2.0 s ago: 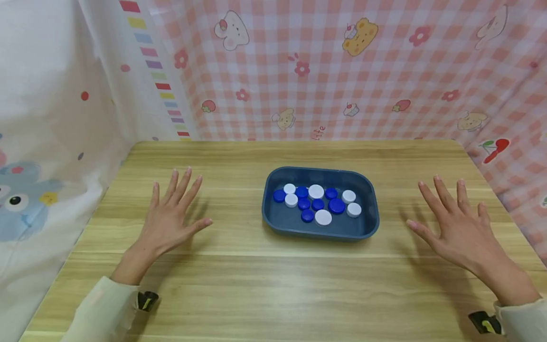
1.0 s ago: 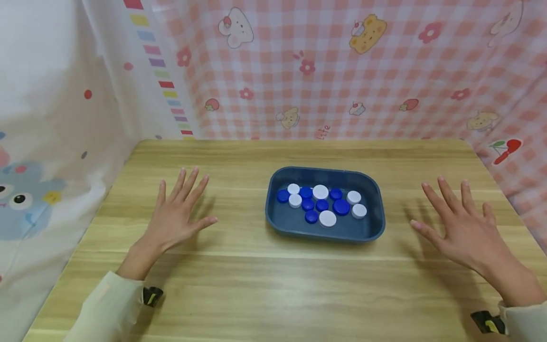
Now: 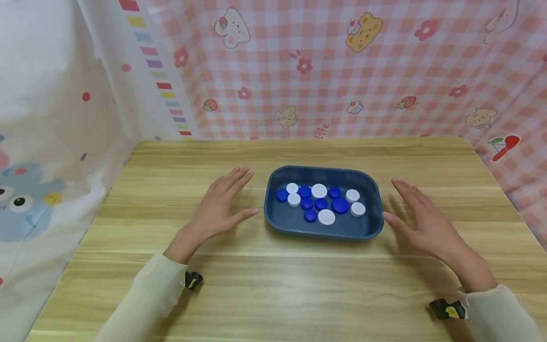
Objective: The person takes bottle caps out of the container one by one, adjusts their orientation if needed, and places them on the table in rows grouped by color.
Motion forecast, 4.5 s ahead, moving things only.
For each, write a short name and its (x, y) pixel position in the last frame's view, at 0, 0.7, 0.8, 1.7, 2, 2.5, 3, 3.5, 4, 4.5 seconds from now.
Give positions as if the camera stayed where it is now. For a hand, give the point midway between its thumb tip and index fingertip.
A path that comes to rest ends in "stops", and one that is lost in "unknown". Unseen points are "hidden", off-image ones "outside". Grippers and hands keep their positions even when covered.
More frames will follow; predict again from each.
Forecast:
left hand: (255, 189) (282, 192) (286, 194) (307, 206) (308, 208) (307, 211) (309, 213) (319, 215) (310, 213) (307, 214)
right hand: (382, 197) (368, 200) (369, 199) (372, 202) (370, 200) (371, 201) (370, 206) stops

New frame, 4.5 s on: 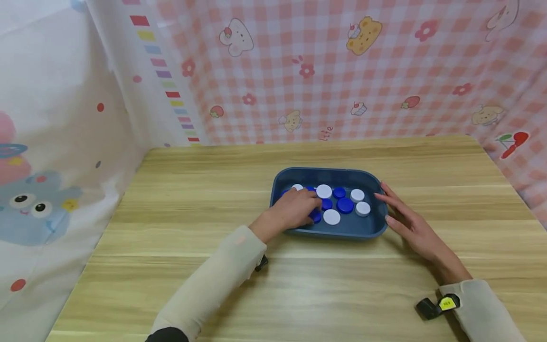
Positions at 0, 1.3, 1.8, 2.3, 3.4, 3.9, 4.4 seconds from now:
small blue bottle cap: (316, 217) (289, 193) (256, 191) (245, 204) (276, 251) (285, 257) (286, 261)
left hand: (313, 215) (289, 194) (258, 193) (246, 204) (275, 248) (286, 254) (285, 258)

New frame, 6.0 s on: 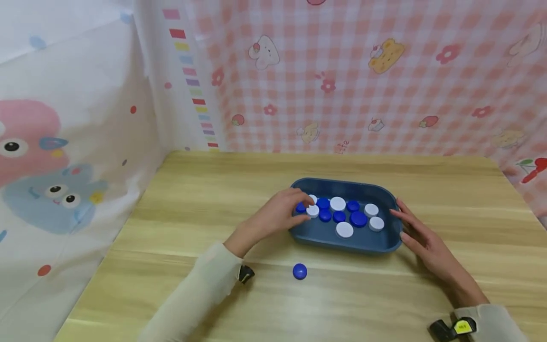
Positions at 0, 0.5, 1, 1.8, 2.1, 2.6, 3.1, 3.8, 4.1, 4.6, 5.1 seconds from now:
small white bottle cap: (313, 211) (313, 211) (313, 211) (312, 213) (314, 214) (313, 215) (312, 212) (310, 221) (305, 237) (301, 260) (299, 285)
left hand: (310, 212) (311, 209) (312, 208) (312, 212) (313, 212) (313, 213) (313, 211) (309, 220) (307, 237) (303, 259) (302, 282)

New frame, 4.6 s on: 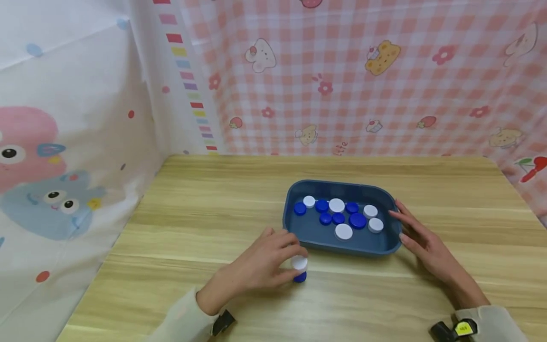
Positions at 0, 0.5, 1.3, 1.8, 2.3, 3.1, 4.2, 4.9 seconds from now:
small white bottle cap: (299, 263) (297, 288) (296, 300) stops
left hand: (301, 261) (300, 285) (297, 296) (297, 296) (297, 297) (302, 273) (309, 208) (323, 213)

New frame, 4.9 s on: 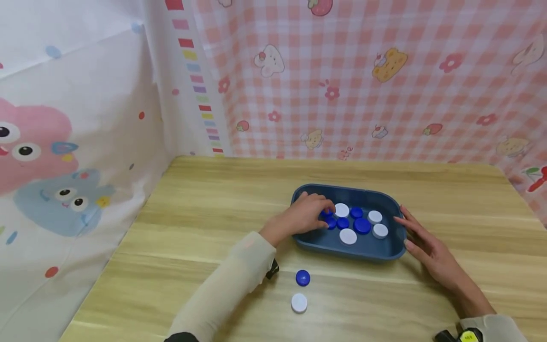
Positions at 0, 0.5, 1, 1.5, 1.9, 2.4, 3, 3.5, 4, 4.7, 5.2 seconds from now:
small blue bottle cap: (331, 223) (331, 223) (332, 228) (330, 229) (330, 225) (332, 243) (325, 280) (321, 286) stops
left hand: (328, 217) (330, 221) (332, 227) (330, 229) (330, 225) (332, 241) (328, 277) (322, 284) (321, 283) (321, 284) (328, 273)

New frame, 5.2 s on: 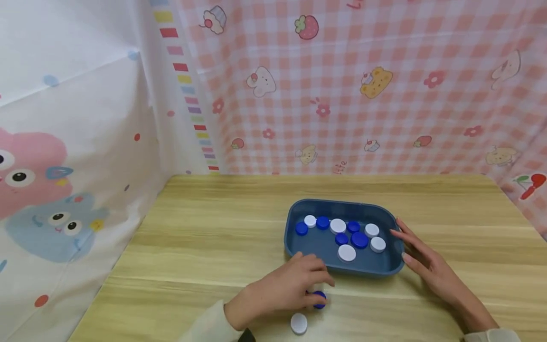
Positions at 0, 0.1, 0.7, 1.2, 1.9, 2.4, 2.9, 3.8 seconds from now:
left hand: (326, 288) (328, 279) (334, 238) (336, 234) (340, 238) stops

